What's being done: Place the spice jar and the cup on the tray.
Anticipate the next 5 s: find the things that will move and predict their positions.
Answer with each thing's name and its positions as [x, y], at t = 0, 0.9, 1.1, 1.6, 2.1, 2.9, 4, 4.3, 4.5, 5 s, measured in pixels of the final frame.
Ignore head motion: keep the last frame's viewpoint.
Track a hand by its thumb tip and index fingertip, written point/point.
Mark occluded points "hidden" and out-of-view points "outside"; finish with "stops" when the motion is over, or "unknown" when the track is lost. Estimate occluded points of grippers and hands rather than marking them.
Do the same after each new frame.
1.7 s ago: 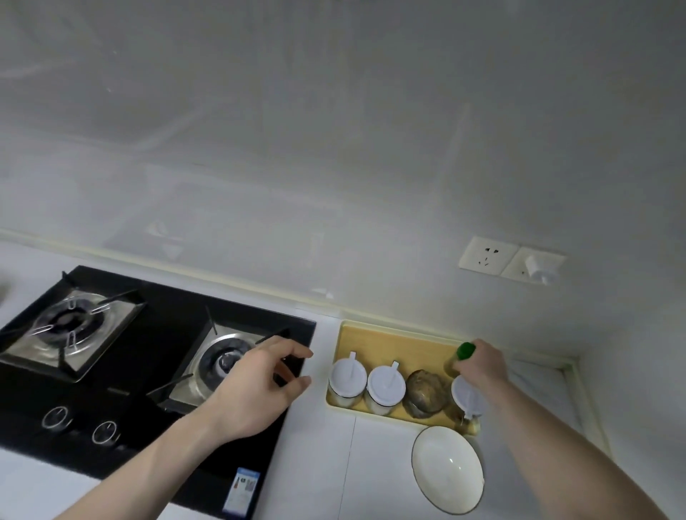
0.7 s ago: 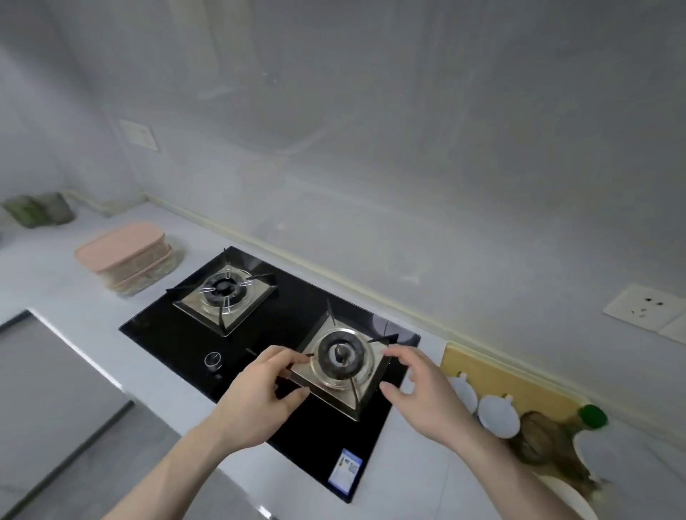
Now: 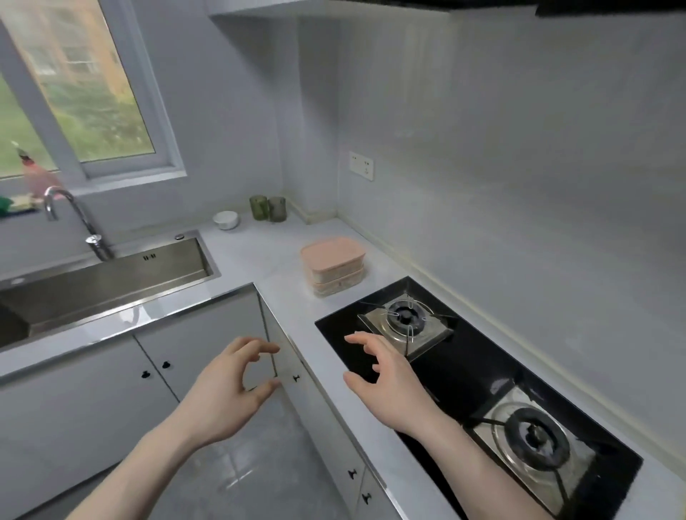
gray ribbed cup: [277, 209] [277, 209] [277, 209] [277, 209] [277, 209] [277, 206] [278, 210] [280, 205] [282, 204] [300, 231]
left hand: [277, 380]/[279, 354] [177, 264]/[176, 249] [188, 245]/[187, 233] [219, 215]/[221, 209] [246, 201]/[247, 202] [256, 203]/[259, 202] [258, 201]/[257, 204] [252, 200]/[247, 200] [241, 200]/[236, 201] [249, 213]/[243, 209]
right hand: [349, 370]/[346, 335] [234, 248]/[232, 232] [236, 229]/[234, 216] [253, 209]/[254, 199] [261, 205]/[268, 205] [269, 207]/[267, 209] [269, 206]/[267, 206] [268, 200]/[266, 202] [267, 200]/[264, 204] [274, 232]/[269, 235]

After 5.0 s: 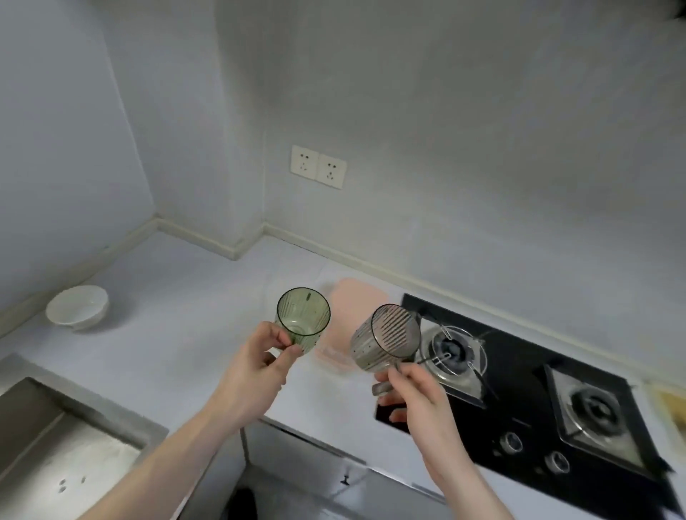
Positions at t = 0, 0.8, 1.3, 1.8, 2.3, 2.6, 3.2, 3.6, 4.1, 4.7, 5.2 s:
green ribbed cup: [302, 318] outside outside outside outside outside outside outside outside stops
gray ribbed cup: [386, 337] outside outside outside outside outside outside outside outside outside outside
left hand: [298, 349]/[288, 350] outside outside outside outside outside outside outside outside outside outside
right hand: [390, 376]/[381, 383] outside outside outside outside outside outside outside outside outside outside

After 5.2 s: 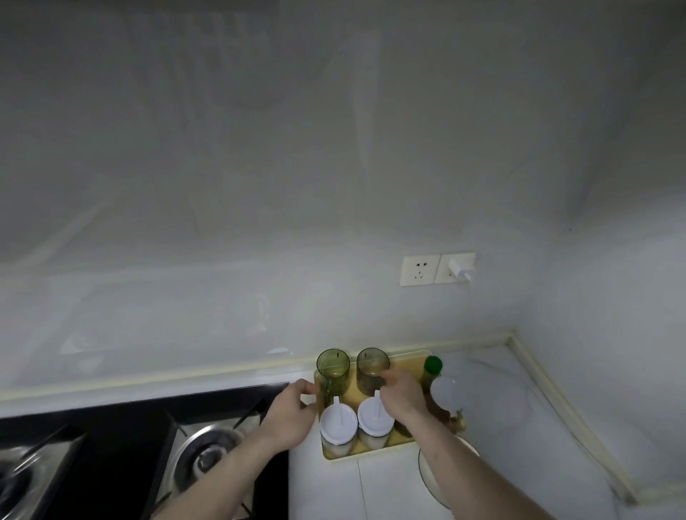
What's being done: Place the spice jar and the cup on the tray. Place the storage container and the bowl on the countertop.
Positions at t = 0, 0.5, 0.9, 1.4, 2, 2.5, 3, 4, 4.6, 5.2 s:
left hand: [315, 401]/[319, 393] [251, 491]/[259, 469] outside outside unknown
right hand: [389, 391]/[381, 375] [337, 460]/[323, 440] outside outside unknown

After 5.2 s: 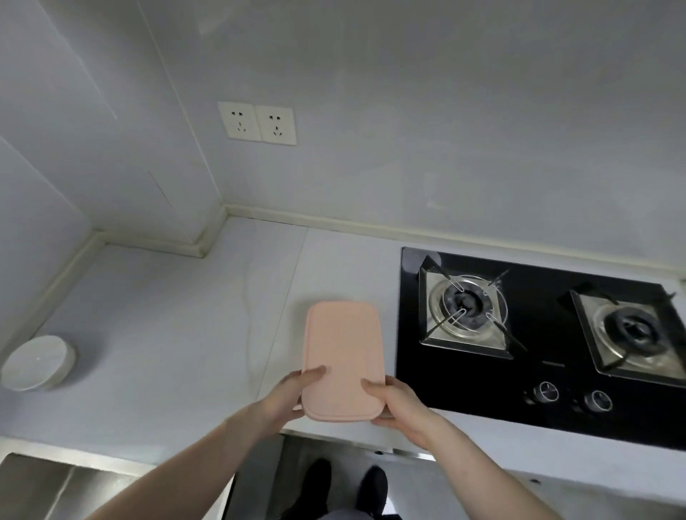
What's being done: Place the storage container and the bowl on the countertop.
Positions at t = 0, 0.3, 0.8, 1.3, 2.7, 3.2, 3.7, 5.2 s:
stacked storage containers with pink lids: [343, 360] [340, 387] [362, 385] [596, 496] outside outside outside outside
left hand: [327, 369]/[327, 377] [320, 405]/[318, 408] [348, 405]/[340, 389] outside/[580, 500] outside outside outside outside
right hand: [360, 383]/[362, 378] [357, 423]/[357, 424] [376, 406]/[373, 399] outside/[603, 516] outside outside outside outside

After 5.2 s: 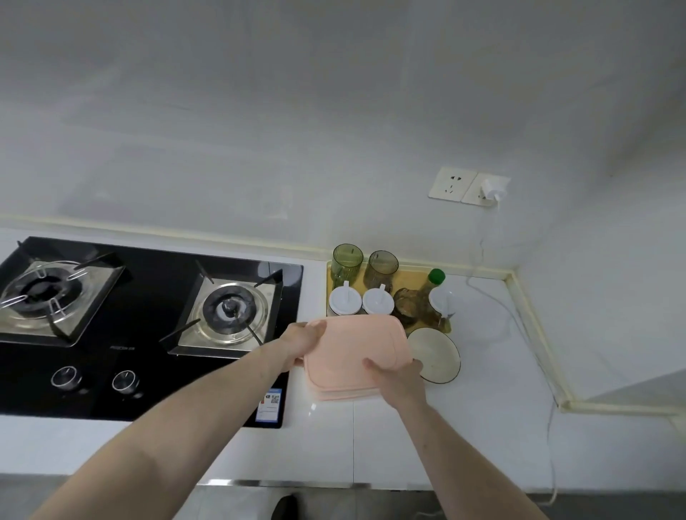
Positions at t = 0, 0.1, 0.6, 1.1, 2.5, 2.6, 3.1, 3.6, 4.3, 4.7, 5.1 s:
left hand: [321, 321]/[318, 330] [322, 321]/[314, 328] [312, 422]/[299, 384] [162, 519]/[168, 458] outside outside outside outside outside outside outside
right hand: [365, 359]/[409, 365] [366, 360]/[408, 365] [373, 366]/[419, 362] [262, 386]/[271, 350] outside outside outside outside outside outside outside

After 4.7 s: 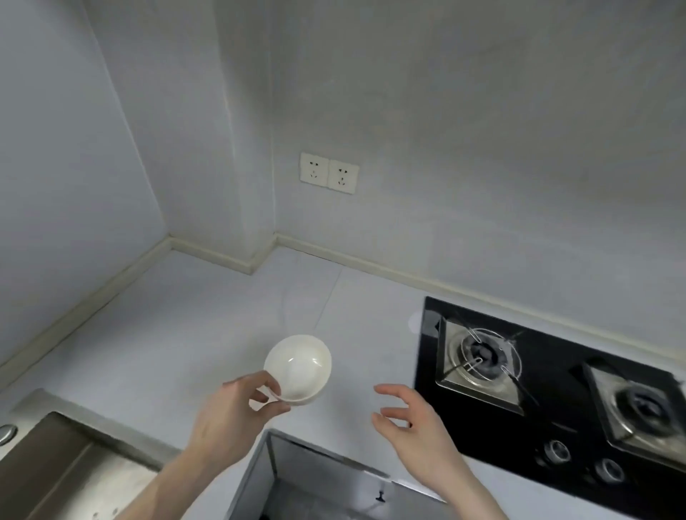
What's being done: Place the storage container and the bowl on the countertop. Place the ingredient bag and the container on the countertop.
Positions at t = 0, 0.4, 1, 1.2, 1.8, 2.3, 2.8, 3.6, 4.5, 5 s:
small white bowl: [298, 369] [564, 490] outside outside outside outside outside outside outside hidden
left hand: [291, 404]/[276, 399] outside/[515, 507] outside outside outside outside outside outside outside unknown
right hand: [372, 416]/[373, 390] outside outside outside outside outside outside outside outside unknown

